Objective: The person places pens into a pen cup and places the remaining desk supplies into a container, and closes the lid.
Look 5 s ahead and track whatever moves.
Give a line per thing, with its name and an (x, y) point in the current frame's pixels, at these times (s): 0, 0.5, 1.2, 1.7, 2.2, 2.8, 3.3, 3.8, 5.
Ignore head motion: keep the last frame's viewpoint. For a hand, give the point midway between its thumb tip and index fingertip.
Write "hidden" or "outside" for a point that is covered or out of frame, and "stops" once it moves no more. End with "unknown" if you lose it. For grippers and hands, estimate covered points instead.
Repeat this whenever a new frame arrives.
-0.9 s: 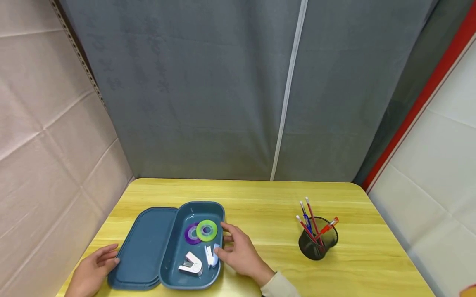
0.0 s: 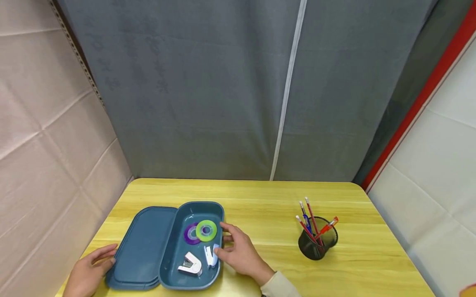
blue plastic container lid: (143, 247) (142, 247) (141, 244) (141, 242) (147, 241) (157, 239) (166, 237) (181, 232) (186, 231)
left hand: (113, 254) (114, 252) (108, 251) (113, 244) (126, 237) (146, 233) (161, 235) (183, 238) (193, 241)
right hand: (216, 238) (215, 238) (216, 238) (216, 237) (216, 235) (217, 229) (212, 226) (197, 228) (196, 229)

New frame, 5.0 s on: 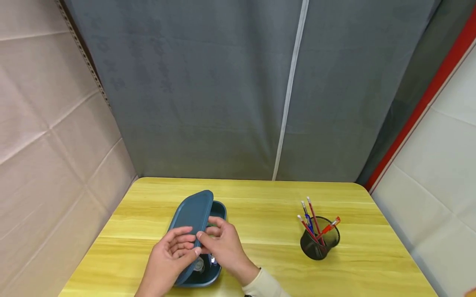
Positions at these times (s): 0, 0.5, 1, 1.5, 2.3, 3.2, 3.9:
blue plastic container lid: (188, 229) (187, 238) (189, 236) (192, 234) (194, 237) (196, 239) (195, 241)
left hand: (195, 239) (178, 229) (165, 231) (167, 232) (169, 234) (171, 235) (171, 238)
right hand: (198, 227) (201, 226) (210, 225) (215, 226) (221, 228) (223, 231) (222, 234)

